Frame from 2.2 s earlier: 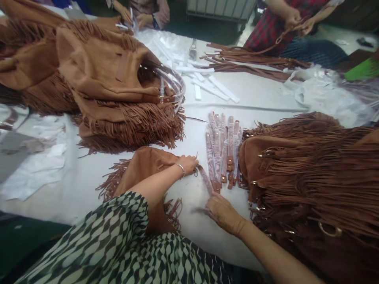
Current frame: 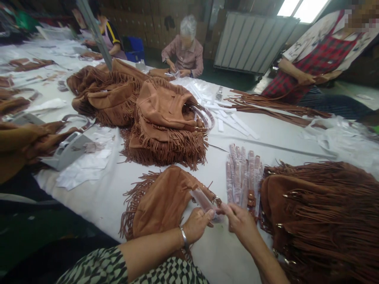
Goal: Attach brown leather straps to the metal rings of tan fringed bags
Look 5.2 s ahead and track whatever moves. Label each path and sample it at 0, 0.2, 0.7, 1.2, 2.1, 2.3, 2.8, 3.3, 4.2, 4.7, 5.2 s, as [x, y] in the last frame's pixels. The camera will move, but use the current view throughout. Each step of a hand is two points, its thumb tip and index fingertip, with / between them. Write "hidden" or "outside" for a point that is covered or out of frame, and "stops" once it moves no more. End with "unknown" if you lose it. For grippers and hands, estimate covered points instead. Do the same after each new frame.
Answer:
tan fringed suede bag: [161, 203] [161, 203] [161, 203] [161, 203] [164, 201] [172, 213] [174, 214] [171, 210] [165, 215] [167, 213] [168, 213]
plastic-wrapped brown leather strap: [204, 204] [206, 206] [202, 207] [204, 211] [223, 231] [229, 246] [231, 251] [225, 266] outside [220, 279] [214, 275]
left hand: [214, 213]/[221, 216] [218, 216]/[223, 226] [197, 196]/[197, 200] [204, 205]/[200, 214] [189, 248]/[188, 235] [205, 242]/[204, 230] [210, 251]/[211, 243] [201, 259]/[203, 253] outside/[201, 255] outside/[212, 241] outside/[202, 258]
right hand: [218, 206]/[215, 209] [207, 195]/[203, 194] [202, 208]/[202, 216] [206, 215]/[202, 213] [212, 245]/[212, 249] [226, 236]/[220, 235] [223, 232]/[220, 244] [213, 252]/[213, 262] [218, 258]/[218, 275] [210, 258]/[216, 273] [212, 259]/[215, 275]

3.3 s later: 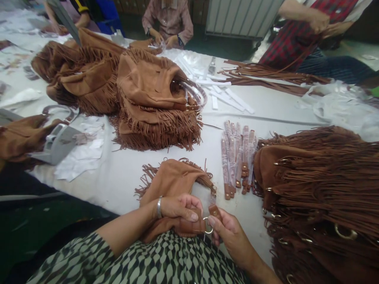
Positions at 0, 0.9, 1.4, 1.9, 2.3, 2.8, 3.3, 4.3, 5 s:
tan fringed suede bag: [169, 187] [164, 193] [167, 190] [168, 189] [168, 188] [168, 187] [167, 189] [167, 188] [160, 187]
plastic-wrapped brown leather strap: [219, 225] [218, 239] [215, 235] [211, 232] [211, 218] [212, 220] [211, 222] [211, 222] [201, 214]
left hand: [197, 221]/[200, 218] [206, 243]/[199, 219] [204, 244]/[209, 208] [208, 247]/[201, 221] [204, 246]/[199, 225] [205, 244]/[201, 225] [207, 234]/[202, 220] [205, 239]/[203, 227] [198, 227]/[189, 218]
right hand: [209, 216]/[209, 223] [213, 220]/[214, 232] [206, 221]/[212, 231] [208, 221]/[212, 233] [203, 222]/[206, 230] [205, 218]/[211, 228] [209, 216]/[211, 229] [208, 221]/[210, 229] [193, 210]/[199, 221]

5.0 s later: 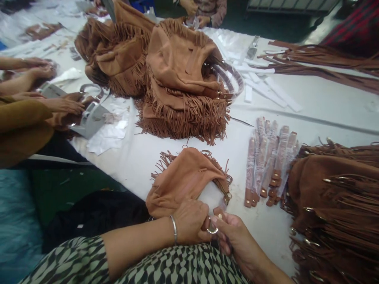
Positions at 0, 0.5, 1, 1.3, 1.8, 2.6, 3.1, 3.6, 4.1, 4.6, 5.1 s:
tan fringed suede bag: [181, 180] [181, 174] [184, 176] [186, 168] [189, 172] [191, 178] [194, 180] [193, 180] [198, 174] [197, 182] [197, 178]
plastic-wrapped brown leather strap: [223, 221] [227, 232] [226, 223] [225, 217] [227, 230] [235, 241] [234, 249] [238, 249] stops
left hand: [216, 232]/[206, 219] [215, 215]/[212, 215] [215, 215]/[211, 213] [216, 221]/[210, 218] [224, 250]/[215, 225] [221, 257]/[215, 239] [228, 262]/[222, 230] [228, 261]/[221, 240] [228, 260]/[223, 230] [241, 274]/[230, 237] [227, 272]/[220, 241]
right hand: [214, 214]/[219, 227] [222, 214]/[224, 237] [225, 206]/[223, 225] [217, 221]/[216, 239] [227, 228]/[225, 246] [229, 241]/[225, 270] [230, 241]/[227, 264] [237, 242]/[231, 270] [230, 238]/[230, 267] [243, 256]/[241, 283] [236, 246]/[232, 270]

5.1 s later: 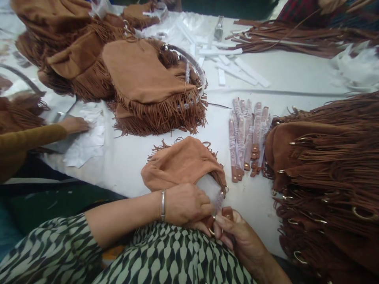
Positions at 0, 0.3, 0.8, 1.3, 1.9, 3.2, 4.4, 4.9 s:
tan fringed suede bag: [178, 166] [181, 173] [179, 176] [178, 174] [179, 176] [178, 178] [180, 173] [182, 161]
plastic-wrapped brown leather strap: [222, 217] [228, 222] [237, 225] [233, 217] [239, 226] [232, 213] [241, 202] outside
left hand: [212, 238]/[206, 215] [223, 240]/[216, 210] [220, 234]/[218, 214] [220, 230]/[216, 213] [219, 238]/[220, 223] [216, 238]/[214, 228] [203, 220]/[202, 210] [159, 91]/[158, 82]
right hand: [217, 215]/[217, 235] [227, 217]/[225, 235] [235, 214]/[228, 222] [226, 209]/[226, 221] [229, 217]/[228, 221] [226, 222]/[228, 231] [226, 219]/[234, 231] unknown

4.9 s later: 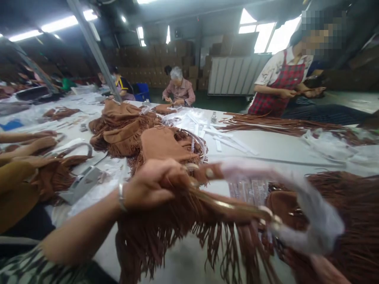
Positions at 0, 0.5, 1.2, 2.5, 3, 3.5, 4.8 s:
tan fringed suede bag: [184, 225] [156, 117] [162, 143] stops
plastic-wrapped brown leather strap: [314, 201] [207, 127] [201, 149] stops
plastic-wrapped brown leather strap: [233, 216] [233, 216] [235, 212] [208, 233] outside hidden outside
tan fringed suede bag: outside outside outside outside outside hidden [178, 248]
left hand: [178, 191]/[177, 181] [181, 132]/[177, 141] [204, 229]/[201, 232] [216, 227]/[218, 243] outside outside [167, 280]/outside

